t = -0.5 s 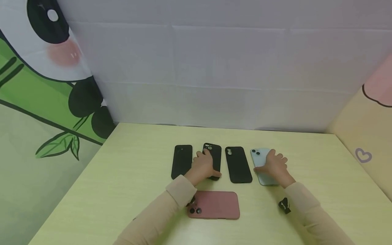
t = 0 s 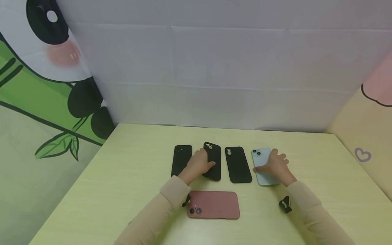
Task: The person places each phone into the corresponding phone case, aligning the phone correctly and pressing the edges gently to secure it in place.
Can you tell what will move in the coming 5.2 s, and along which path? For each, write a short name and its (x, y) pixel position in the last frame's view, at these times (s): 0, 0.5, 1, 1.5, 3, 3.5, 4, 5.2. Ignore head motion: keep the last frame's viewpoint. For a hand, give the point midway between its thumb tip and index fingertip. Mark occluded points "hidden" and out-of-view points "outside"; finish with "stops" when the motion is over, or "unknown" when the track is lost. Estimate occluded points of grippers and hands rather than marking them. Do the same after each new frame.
black phone case with diagonal camera holes: (213, 161) (212, 161) (211, 162) (211, 161) (218, 161) (222, 166) (224, 168) (224, 175)
light blue phone: (265, 167) (264, 167) (263, 168) (263, 168) (251, 166) (243, 169) (242, 170) (239, 178)
left hand: (203, 156) (199, 155) (200, 155) (199, 155) (204, 156) (207, 161) (209, 163) (209, 171)
right hand: (258, 162) (260, 161) (265, 158) (265, 158) (253, 154) (245, 158) (241, 158) (232, 165)

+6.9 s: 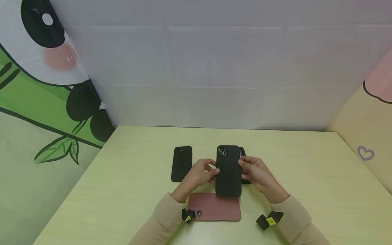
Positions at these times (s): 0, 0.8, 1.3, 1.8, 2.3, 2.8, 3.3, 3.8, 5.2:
black phone case with diagonal camera holes: (228, 171) (230, 167) (230, 168) (231, 166) (230, 164) (227, 163) (225, 161) (225, 157) (221, 158)
left hand: (213, 168) (216, 177) (214, 176) (212, 173) (214, 177) (210, 174) (205, 168) (204, 162) (197, 161)
right hand: (232, 159) (234, 158) (234, 157) (236, 154) (237, 153) (235, 154) (236, 153) (236, 153) (234, 156)

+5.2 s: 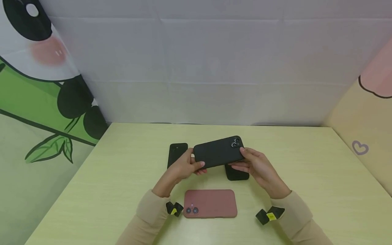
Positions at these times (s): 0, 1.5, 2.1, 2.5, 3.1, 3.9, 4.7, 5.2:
left hand: (195, 155) (196, 155) (192, 150) (195, 151) (194, 151) (189, 147) (194, 147) (205, 156)
right hand: (231, 149) (231, 150) (228, 157) (229, 157) (227, 158) (226, 153) stops

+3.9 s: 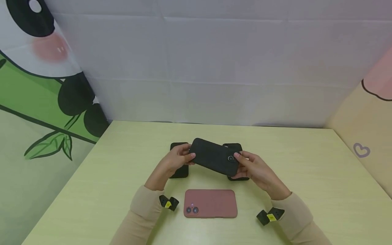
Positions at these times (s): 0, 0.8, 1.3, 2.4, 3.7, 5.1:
black phone case with diagonal camera holes: (214, 157) (216, 153) (216, 151) (218, 157) (222, 149) (226, 152)
left hand: (188, 149) (194, 149) (205, 159) (203, 160) (209, 167) (212, 166)
right hand: (226, 157) (228, 155) (227, 156) (224, 165) (226, 159) (227, 159)

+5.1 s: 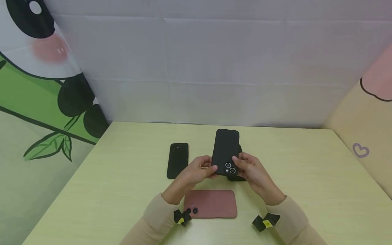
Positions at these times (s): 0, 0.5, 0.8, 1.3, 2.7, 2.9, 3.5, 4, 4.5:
black phone case with diagonal camera holes: (225, 152) (228, 156) (228, 161) (226, 162) (221, 149) (221, 154) (216, 157) (211, 160) (211, 163)
left hand: (212, 167) (209, 168) (208, 169) (204, 166) (195, 145) (195, 143) (197, 139) (197, 143) (198, 147)
right hand: (227, 159) (230, 155) (238, 151) (238, 153) (232, 155) (231, 155) (224, 167) (216, 172) (215, 172)

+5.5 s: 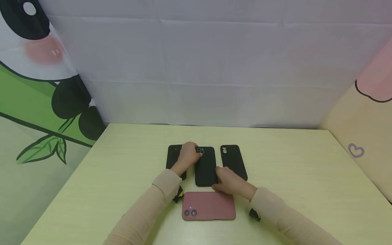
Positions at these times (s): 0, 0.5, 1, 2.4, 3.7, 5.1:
left hand: (194, 151) (194, 152) (190, 150) (175, 157) (164, 154) (167, 149)
right hand: (209, 182) (208, 184) (211, 173) (223, 160) (236, 154) (235, 149)

